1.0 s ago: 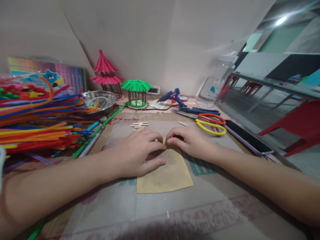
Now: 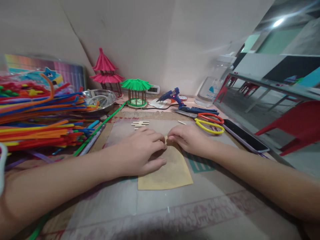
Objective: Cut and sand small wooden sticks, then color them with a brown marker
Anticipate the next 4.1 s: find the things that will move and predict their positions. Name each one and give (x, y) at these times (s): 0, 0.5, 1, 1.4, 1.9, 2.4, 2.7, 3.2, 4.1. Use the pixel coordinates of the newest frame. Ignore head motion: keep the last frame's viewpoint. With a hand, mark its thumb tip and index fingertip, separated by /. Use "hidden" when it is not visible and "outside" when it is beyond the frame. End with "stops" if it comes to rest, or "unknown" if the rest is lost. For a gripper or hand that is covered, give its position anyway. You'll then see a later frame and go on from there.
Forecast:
short wooden stick: (166, 140) (169, 146) (168, 144) (168, 143) (168, 141) (171, 142) (169, 143) (166, 145) hidden
right hand: (169, 140)/(169, 145) (170, 142)/(168, 147) (170, 141)/(175, 146) (170, 141)/(174, 146) (170, 140)/(175, 144) (170, 140)/(176, 145) (170, 139)/(175, 144) (169, 141)/(173, 146) (169, 142)/(176, 147)

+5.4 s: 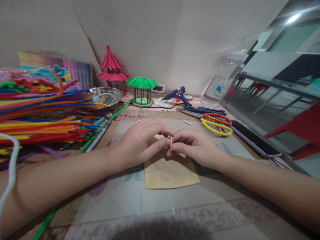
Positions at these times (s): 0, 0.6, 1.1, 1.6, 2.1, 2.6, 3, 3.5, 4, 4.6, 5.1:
short wooden stick: (171, 143) (170, 142) (173, 142) (174, 135) (173, 138) (171, 135) (173, 134) (175, 136) (172, 135) (173, 137) (170, 135)
left hand: (170, 141)/(171, 139) (170, 142)/(170, 140) (170, 144)/(167, 146) (167, 155)/(170, 145) (167, 154)/(168, 147) (168, 154)/(168, 146) (167, 154)/(168, 146) (167, 153)/(168, 147) (167, 153)/(168, 147) (167, 153)/(167, 147) (167, 147)/(166, 143)
right hand: (168, 148)/(170, 150) (167, 147)/(169, 145) (173, 141)/(171, 141) (175, 133)/(175, 136) (174, 136)/(174, 139) (175, 134)/(176, 137) (175, 134)/(177, 137) (175, 134)/(177, 137) (175, 134)/(177, 137) (173, 136)/(176, 140) (174, 135)/(174, 137)

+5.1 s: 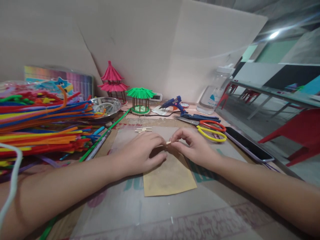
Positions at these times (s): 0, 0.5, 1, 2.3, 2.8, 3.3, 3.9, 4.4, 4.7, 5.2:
short wooden stick: (169, 143) (168, 146) (169, 150) (187, 126) stops
short wooden stick: hidden hidden hidden (139, 140) (139, 140) (153, 145) (170, 151) (167, 151) (166, 151) (170, 145)
left hand: (165, 155)/(165, 150) (167, 147)/(164, 147) (167, 151)/(172, 146) (139, 135)/(139, 138) (138, 139)/(132, 145) (137, 134)/(134, 139) (166, 155)/(169, 154) (169, 153)/(167, 153) (169, 152)/(168, 152) (166, 144)/(163, 151)
right hand: (172, 143)/(173, 144) (168, 150)/(167, 153) (168, 150)/(167, 155) (186, 128)/(183, 128) (185, 129)/(183, 127) (185, 128)/(183, 126) (171, 151)/(170, 154) (171, 151)/(170, 155) (171, 153)/(171, 157) (172, 149)/(169, 153)

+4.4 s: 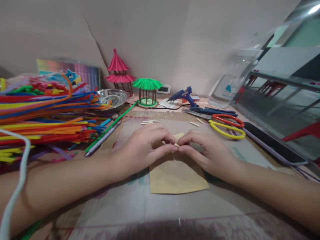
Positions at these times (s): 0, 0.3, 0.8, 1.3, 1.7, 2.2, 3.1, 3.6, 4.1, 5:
short wooden stick: (176, 146) (174, 146) (180, 139) (188, 137) (189, 129) (184, 133) (180, 135) hidden hidden hidden
left hand: (176, 148)/(174, 147) (177, 146)/(175, 147) (173, 138)/(170, 146) (175, 145)/(173, 151) (171, 152)/(174, 148) (170, 157)/(176, 147) stops
right hand: (179, 146)/(178, 150) (179, 148)/(178, 153) (180, 144)/(177, 148) (183, 139)/(180, 145) (188, 128)/(182, 128) (184, 130)/(182, 135) (177, 138)/(182, 142) (180, 141)/(184, 149) (180, 141)/(184, 148) (181, 143)/(184, 151)

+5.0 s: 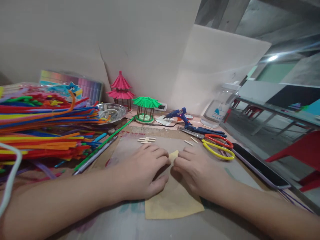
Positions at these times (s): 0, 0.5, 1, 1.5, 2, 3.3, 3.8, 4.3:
short wooden stick: hidden (174, 165) (175, 170) (175, 170) (176, 171) (177, 156) hidden hidden
left hand: (166, 176)/(170, 169) (172, 168)/(170, 170) (175, 169)/(173, 165) (175, 170)/(176, 169) (174, 167)/(176, 165) (167, 174)/(171, 169) stops
right hand: (178, 163)/(180, 171) (176, 163)/(176, 166) (174, 170)/(175, 178) (174, 170)/(175, 180) (174, 170)/(177, 183) (179, 155)/(179, 157) (177, 155)/(177, 161) (177, 157)/(178, 162)

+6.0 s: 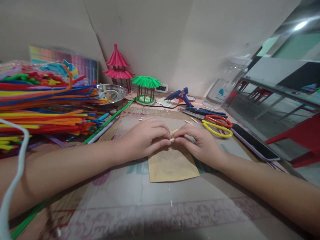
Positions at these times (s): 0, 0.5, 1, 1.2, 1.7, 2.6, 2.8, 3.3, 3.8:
short wooden stick: (172, 140) (172, 142) (172, 143) (171, 141) (171, 143) (171, 140) (172, 139) (176, 133) (173, 139)
left hand: (172, 143)/(170, 144) (171, 144)/(170, 146) (169, 141)/(169, 146) (169, 140)/(169, 143) (170, 140)/(166, 144) (171, 143)/(167, 144) (170, 142)/(167, 145) (167, 146)/(170, 143) (167, 148)/(170, 144)
right hand: (175, 139)/(173, 141) (173, 140)/(173, 143) (172, 141)/(172, 144) (173, 139)/(173, 143) (171, 142)/(172, 147) (173, 139)/(172, 143) (174, 138)/(172, 139) (177, 131)/(176, 134) (174, 135)/(175, 139)

